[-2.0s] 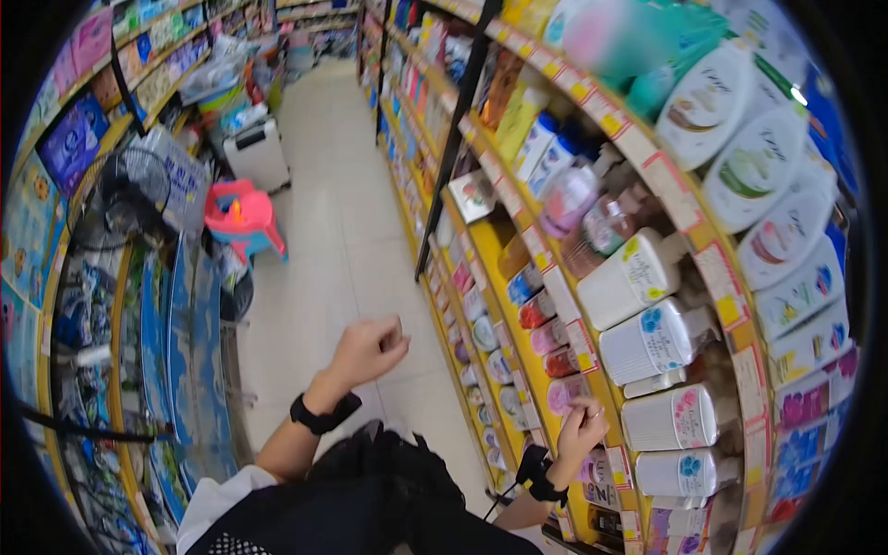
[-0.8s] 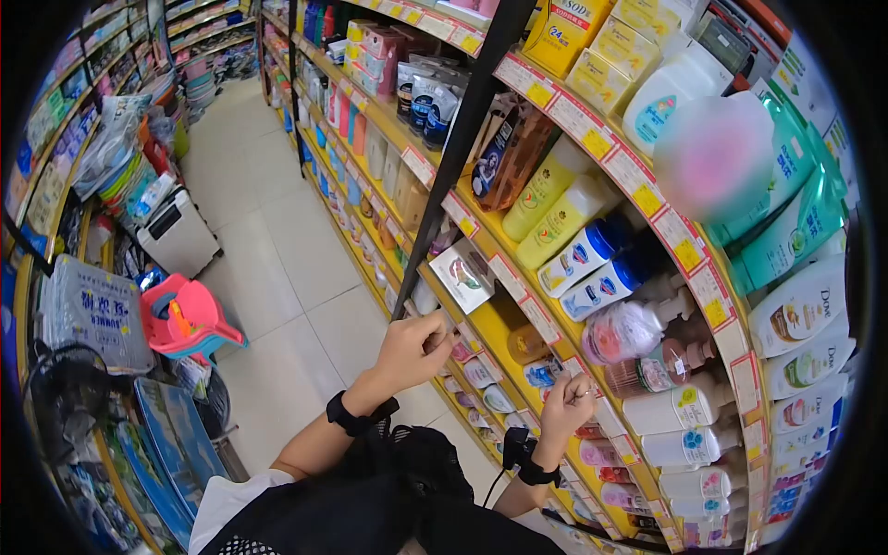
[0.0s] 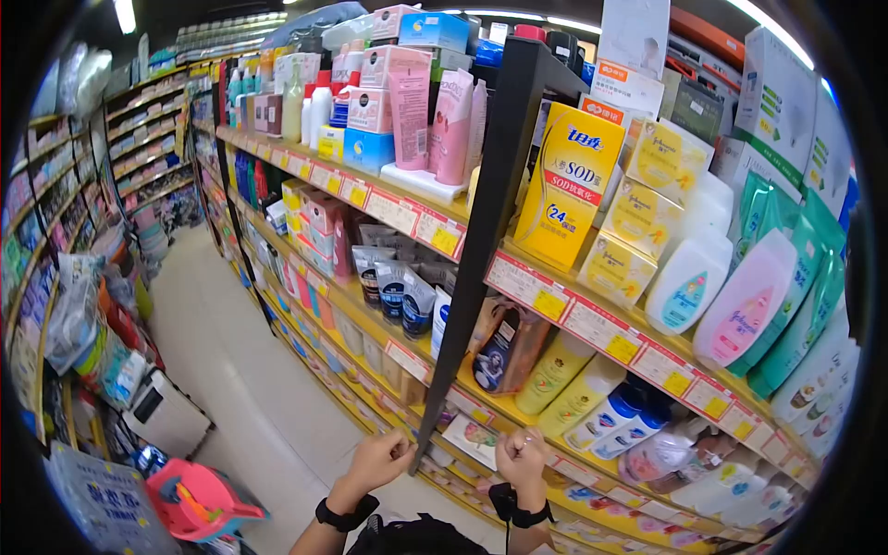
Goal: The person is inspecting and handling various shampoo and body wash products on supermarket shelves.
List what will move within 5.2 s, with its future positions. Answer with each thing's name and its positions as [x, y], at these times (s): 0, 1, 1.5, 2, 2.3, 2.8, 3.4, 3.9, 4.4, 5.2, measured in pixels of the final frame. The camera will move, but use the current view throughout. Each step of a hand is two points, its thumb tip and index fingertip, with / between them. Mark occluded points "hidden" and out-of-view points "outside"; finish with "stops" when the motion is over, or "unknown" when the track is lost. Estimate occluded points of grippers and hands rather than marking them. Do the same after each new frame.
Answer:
small yellow Johnson's box: [669, 161] [669, 161] [672, 167] [666, 165] [684, 153] [722, 362] [495, 465] [463, 479] [446, 499] [440, 489]
left hand: [415, 445]/[399, 448] [605, 267]/[628, 226] [638, 176]/[673, 123] [636, 175]/[663, 120] [642, 158]/[690, 111] [657, 315]/[751, 263] [471, 481]/[504, 431] [443, 487]/[462, 457] [432, 501]/[447, 480] [423, 496]/[439, 468]
right hand: [503, 430]/[516, 451] [692, 239]/[712, 180] [679, 207]/[695, 136] [668, 205]/[699, 131] [681, 184]/[712, 128] [683, 378]/[770, 260] [491, 490]/[530, 444] [459, 496]/[484, 468] [445, 511]/[464, 489] [434, 505]/[452, 478]

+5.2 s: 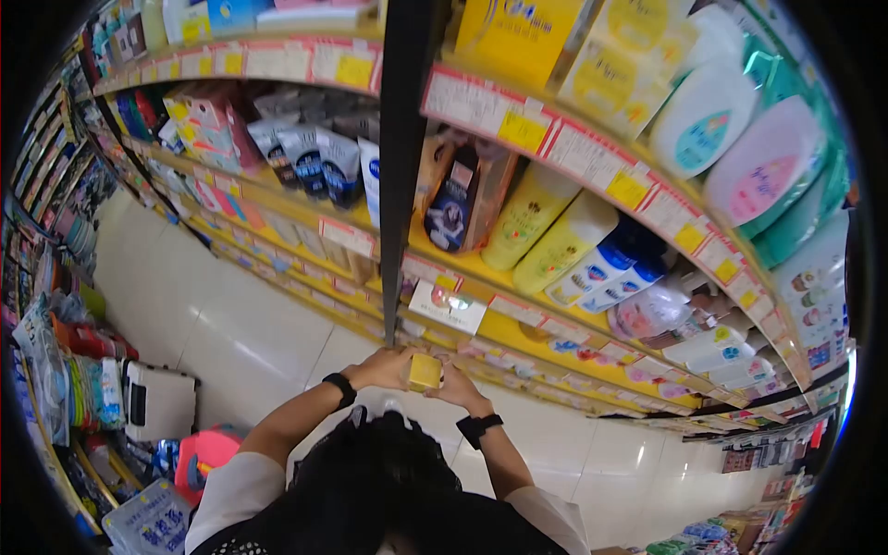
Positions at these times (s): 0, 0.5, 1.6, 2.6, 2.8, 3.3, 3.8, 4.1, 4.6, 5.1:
small yellow Johnson's box: [425, 372] [532, 286] outside outside outside stops
tall yellow SOD lotion box: [516, 28] [516, 28] [516, 28] [516, 28] [516, 28] [516, 28] outside outside [418, 351] [385, 412]
left hand: [409, 385]/[416, 349] [473, 338]/[514, 233] outside unknown
right hand: [424, 392]/[434, 356] [546, 358]/[572, 255] [711, 2]/outside outside unknown

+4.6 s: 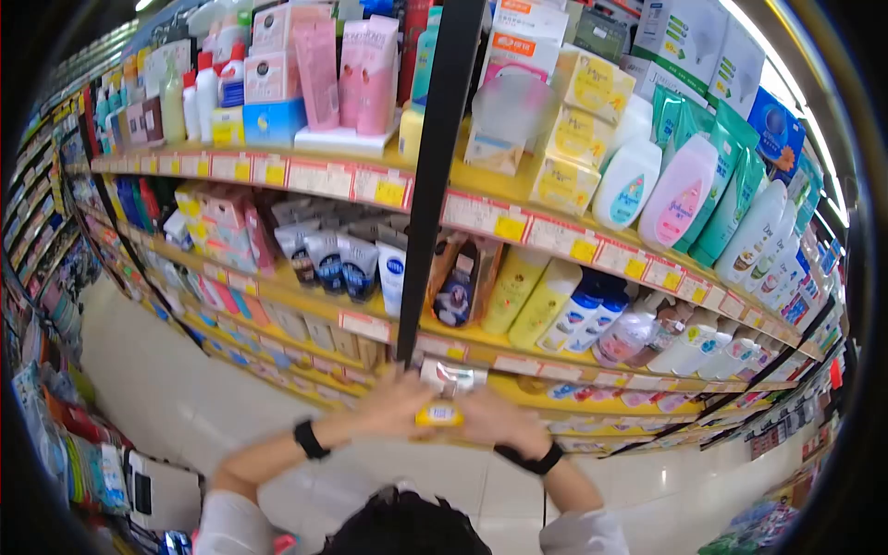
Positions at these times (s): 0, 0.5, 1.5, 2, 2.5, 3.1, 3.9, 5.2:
tall yellow SOD lotion box: [440, 413] [407, 483] [411, 484] [396, 483] [394, 484] [388, 490] [394, 474] [563, 77]
left hand: [430, 429]/[433, 396] [402, 482]/[403, 470] [408, 489]/[406, 476] [394, 487]/[391, 473] [391, 488]/[387, 474] [384, 492]/[380, 480] [385, 480]/[382, 466] outside
right hand: [441, 431]/[444, 404] [410, 482]/[414, 472] [413, 488]/[417, 475] [400, 486]/[402, 474] [397, 487]/[397, 473] [390, 491]/[392, 479] [391, 483]/[396, 466] [608, 29]/[597, 9]

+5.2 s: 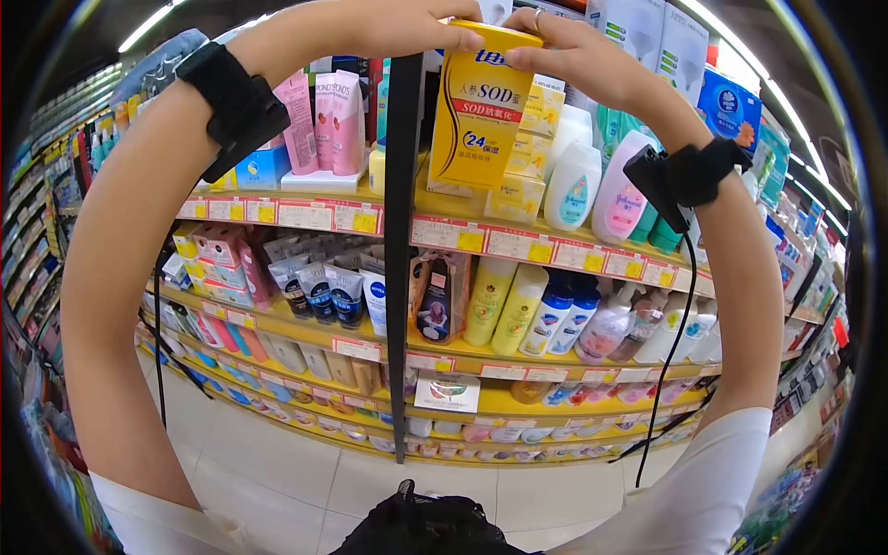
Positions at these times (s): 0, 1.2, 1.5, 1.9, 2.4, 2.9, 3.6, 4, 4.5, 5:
tall yellow SOD lotion box: [483, 108] [456, 147] [455, 150] [458, 152] [465, 157] [465, 157] [465, 157] [465, 157] [465, 157] hidden
left hand: [467, 43]/[461, 26] [442, 99]/[435, 85] [443, 101]/[432, 84] [447, 111]/[431, 90] [480, 91]/[490, 50] [491, 157]/[517, 106] [444, 201]/[458, 174] [426, 313]/[434, 308] [422, 381]/[426, 381] [410, 395]/[413, 394]
right hand: [514, 61]/[512, 42] [475, 104]/[472, 82] [476, 109]/[477, 90] [475, 107]/[483, 91] [483, 111]/[485, 86] [525, 161]/[517, 123] [605, 256]/[605, 238] [611, 367]/[611, 360] [575, 410]/[572, 406] [561, 415]/[558, 411]

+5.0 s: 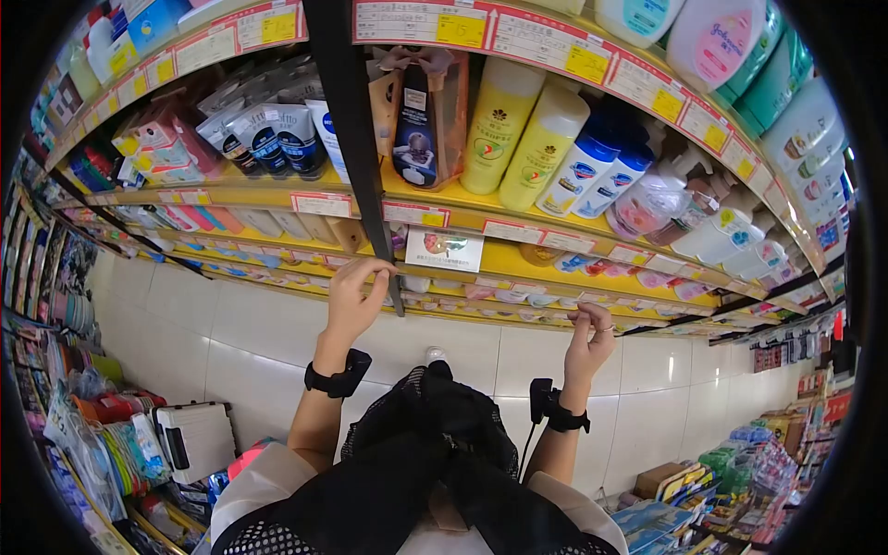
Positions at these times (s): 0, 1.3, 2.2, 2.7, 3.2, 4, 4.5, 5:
pair of white One Leaf boxes: [444, 250] [442, 251] [455, 257] [475, 278] [437, 312] [404, 320] [402, 315] [422, 317]
left hand: [384, 268]/[389, 266] [370, 270]/[375, 268] [367, 270]/[371, 267] [388, 281]/[392, 276] [406, 306]/[389, 279] [370, 344]/[351, 278] [367, 349]/[346, 279] [377, 350]/[363, 288]
right hand: [583, 308]/[579, 302] [471, 237]/[479, 229] [489, 235]/[485, 235] [508, 269]/[493, 272] [477, 308]/[472, 300] [450, 350]/[464, 299] [449, 350]/[462, 297] [457, 346]/[470, 304]

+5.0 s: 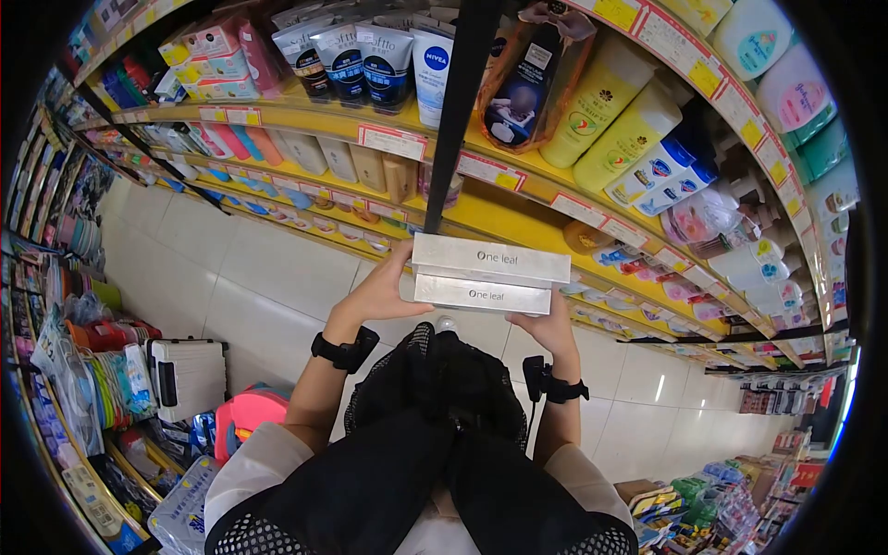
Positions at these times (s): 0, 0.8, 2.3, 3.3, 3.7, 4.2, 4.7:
pair of white One Leaf boxes: [487, 276] [480, 273] [507, 226] [496, 223] stops
left hand: [429, 303]/[426, 235] [446, 287]/[439, 234] [496, 203]/[494, 191] [483, 247]/[486, 219] [433, 268]/[437, 259] [406, 299]/[411, 294] [471, 288]/[476, 274]
right hand: [507, 313]/[526, 273] [506, 304]/[512, 277] [540, 208]/[544, 200] [530, 219]/[531, 211] [556, 265]/[555, 257] [556, 326]/[555, 319] [579, 308]/[596, 288]

